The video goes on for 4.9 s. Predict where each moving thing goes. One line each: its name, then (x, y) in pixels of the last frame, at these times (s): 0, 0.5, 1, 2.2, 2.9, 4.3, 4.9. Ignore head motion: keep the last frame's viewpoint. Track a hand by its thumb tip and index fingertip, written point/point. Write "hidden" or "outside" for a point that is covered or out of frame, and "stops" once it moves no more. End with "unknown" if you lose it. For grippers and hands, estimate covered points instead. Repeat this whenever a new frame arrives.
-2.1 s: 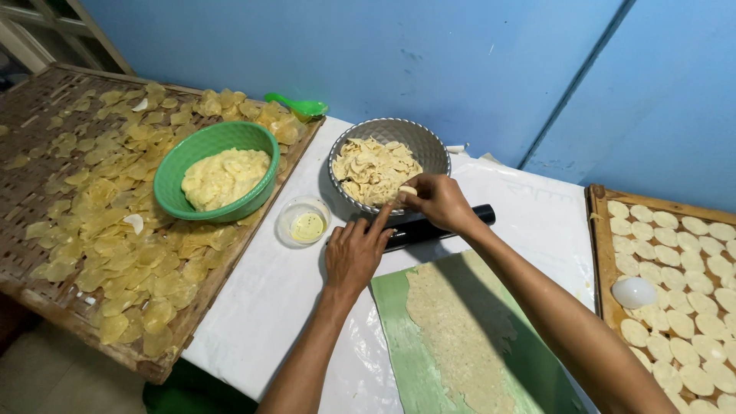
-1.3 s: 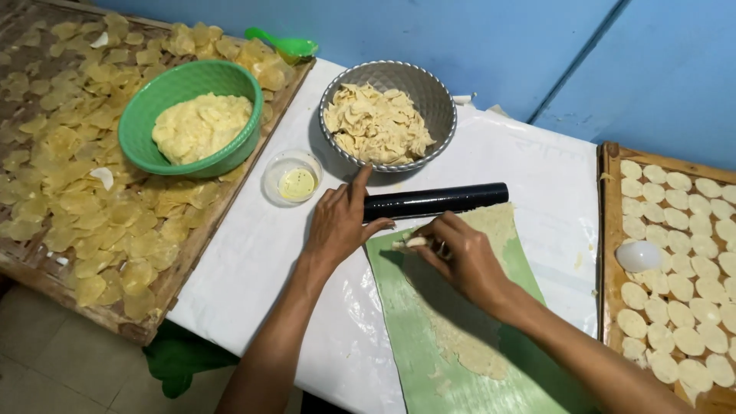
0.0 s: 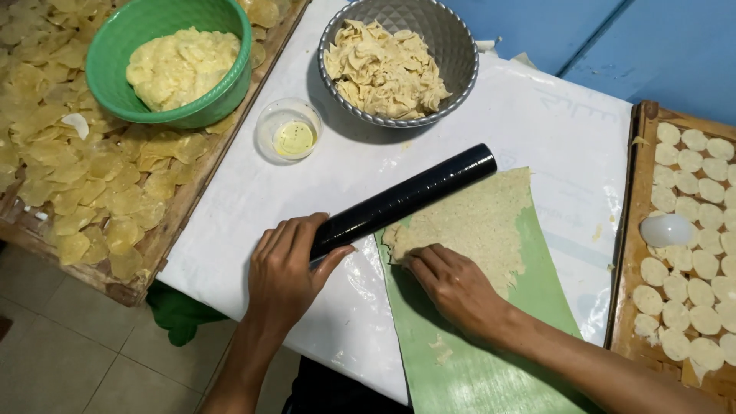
black rolling pin: (391, 206) (402, 248) (402, 212) (406, 199) (418, 240) (477, 286) (467, 242)
small lump of dough: (397, 241) (436, 240) stops
left hand: (352, 250)/(326, 219) (375, 280)/(373, 242) (382, 222)/(358, 179) (385, 227)/(370, 183) (394, 271)/(362, 226) (407, 308)/(416, 253) (414, 247)/(426, 217)
right hand: (415, 269)/(408, 267) (416, 268)/(418, 219) (409, 210)/(412, 161) (438, 137)/(433, 145) (422, 263)/(428, 207) (579, 174)/(566, 156) (471, 244)/(480, 203)

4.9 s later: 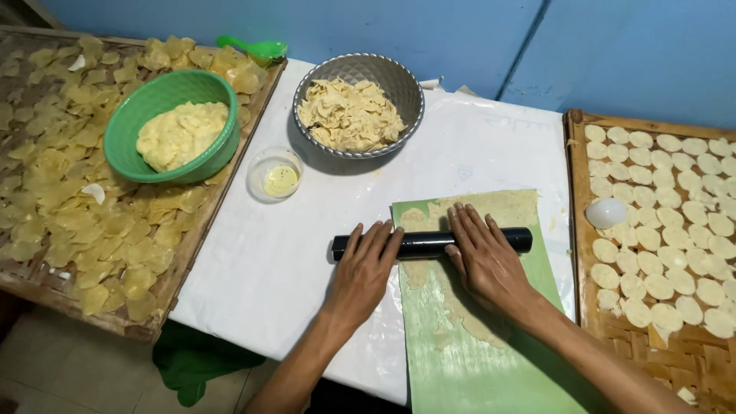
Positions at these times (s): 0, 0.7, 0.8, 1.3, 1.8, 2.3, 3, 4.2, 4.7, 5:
black rolling pin: (431, 244) (425, 232) (426, 218) (423, 188) (415, 186) (359, 201) (425, 219) (420, 204) (415, 213) (410, 194)
left hand: (394, 259)/(400, 231) (415, 239)/(388, 198) (417, 213)/(385, 178) (397, 208)/(389, 172) (382, 217)/(369, 187) (329, 254)/(310, 227) (378, 258)/(366, 225) (393, 191)/(367, 168) (404, 238)/(383, 201) (396, 216)/(373, 178)
right hand: (445, 250)/(447, 213) (430, 231)/(445, 192) (431, 199)/(442, 169) (434, 120)/(446, 108) (434, 249)/(438, 241) (410, 276)/(412, 270) (506, 194)/(489, 172) (428, 174)/(435, 151) (433, 194)/(436, 159) (417, 147)/(425, 125)

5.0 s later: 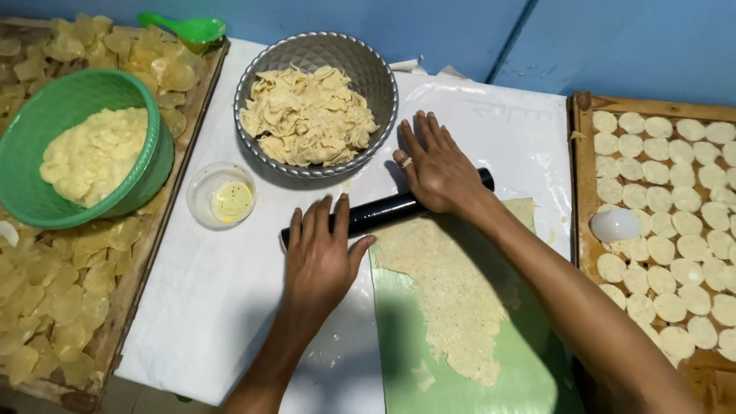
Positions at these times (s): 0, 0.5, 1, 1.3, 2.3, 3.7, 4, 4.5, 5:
black rolling pin: (389, 210) (384, 238) (399, 252) (390, 228) (382, 239) (351, 232) (405, 245) (362, 232) (335, 234)
left hand: (375, 238)/(344, 196) (371, 262)/(352, 230) (388, 275)/(344, 244) (354, 226)/(315, 197) (356, 306)/(330, 275) (337, 291)/(307, 262) (383, 311)/(365, 273) (356, 283)/(315, 253) (319, 289)/(306, 258)
right hand: (395, 156)/(402, 126) (459, 195)/(451, 163) (405, 242)/(399, 197) (375, 194)/(378, 157) (431, 257)/(416, 215) (430, 195)/(411, 180) (473, 214)/(470, 185) (348, 234)/(337, 191) (409, 188)/(412, 191)

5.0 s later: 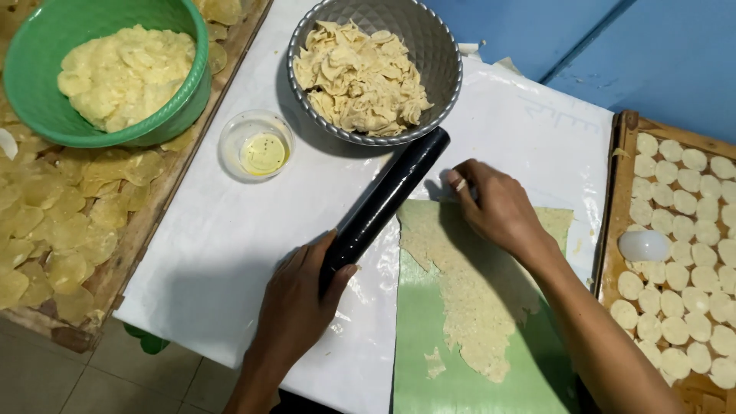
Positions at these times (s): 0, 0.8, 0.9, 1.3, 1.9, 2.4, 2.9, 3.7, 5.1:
black rolling pin: (374, 214) (343, 243) (343, 243) (344, 241) (346, 240) (368, 232) (411, 241) (395, 257) (407, 234)
left hand: (349, 269)/(337, 234) (312, 307)/(307, 275) (311, 307)/(308, 274) (313, 306)/(305, 272) (314, 307)/(308, 271) (328, 303)/(319, 259) (364, 292)/(354, 250) (387, 287)/(382, 247) (385, 255)/(368, 212)
right hand: (456, 180)/(455, 184) (421, 200)/(408, 192) (424, 202)/(409, 192) (431, 220)/(415, 187) (416, 249)/(407, 234) (410, 254)/(409, 236) (457, 281)/(458, 256) (438, 223)/(434, 196) (439, 232)/(452, 181)

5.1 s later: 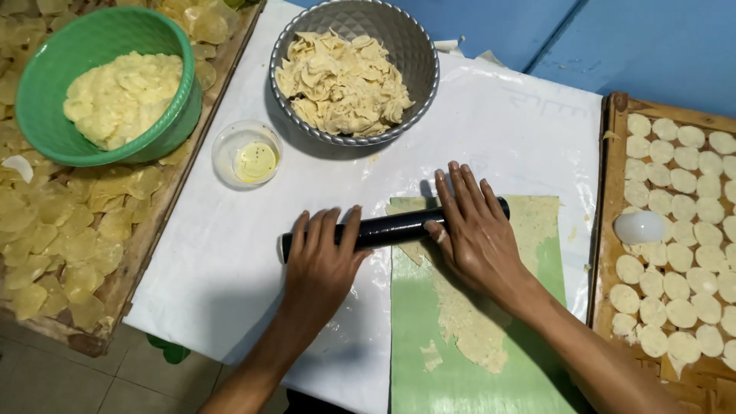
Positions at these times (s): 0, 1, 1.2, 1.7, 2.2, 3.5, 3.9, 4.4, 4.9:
black rolling pin: (396, 228) (446, 244) (437, 230) (435, 219) (428, 184) (416, 148) (416, 148) (413, 151) (420, 153)
left hand: (375, 249)/(357, 209) (418, 265)/(391, 213) (403, 260)/(390, 220) (394, 271)/(387, 226) (382, 211)/(375, 171) (358, 166)/(336, 162) (357, 164)/(336, 160) (357, 165)/(336, 161) (357, 162)/(340, 154)
right hand: (426, 223)/(438, 173) (435, 250)/(447, 198) (424, 215)/(436, 167) (420, 198)/(432, 163) (419, 126)/(433, 110) (387, 190)/(390, 191) (385, 215)/(386, 201) (421, 204)/(431, 215) (405, 116)/(404, 109)

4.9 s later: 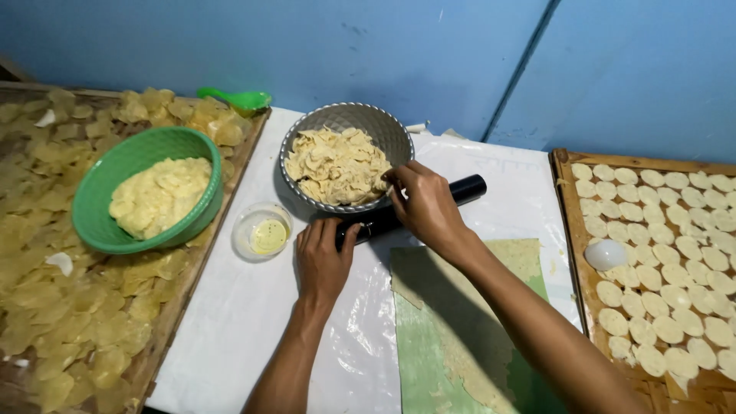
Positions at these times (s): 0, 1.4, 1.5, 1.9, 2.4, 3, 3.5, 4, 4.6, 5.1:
black rolling pin: (403, 212) (403, 212) (403, 212) (403, 212) (403, 212) (413, 226) (417, 230) (415, 231) (462, 287) (452, 316)
small scrap of dough: (384, 182) (378, 197) (382, 201) (398, 214) (403, 208) (432, 284) (426, 300) hidden hidden hidden
left hand: (356, 228)/(341, 224) (363, 229)/(358, 225) (376, 226)/(359, 205) (400, 227)/(397, 211) (399, 215)/(394, 210) (391, 245)/(384, 238) (379, 258)/(375, 229) (382, 260)/(374, 235) (405, 306)/(398, 284) (419, 318)/(405, 271)
right hand: (390, 188)/(389, 182) (377, 194)/(382, 188) (384, 203)/(389, 193) (398, 220)/(397, 202) (414, 204)/(411, 195) (437, 290)/(433, 277) (434, 314)/(423, 300) (427, 315)/(418, 298) (475, 334)/(467, 303) (466, 281)/(471, 239)

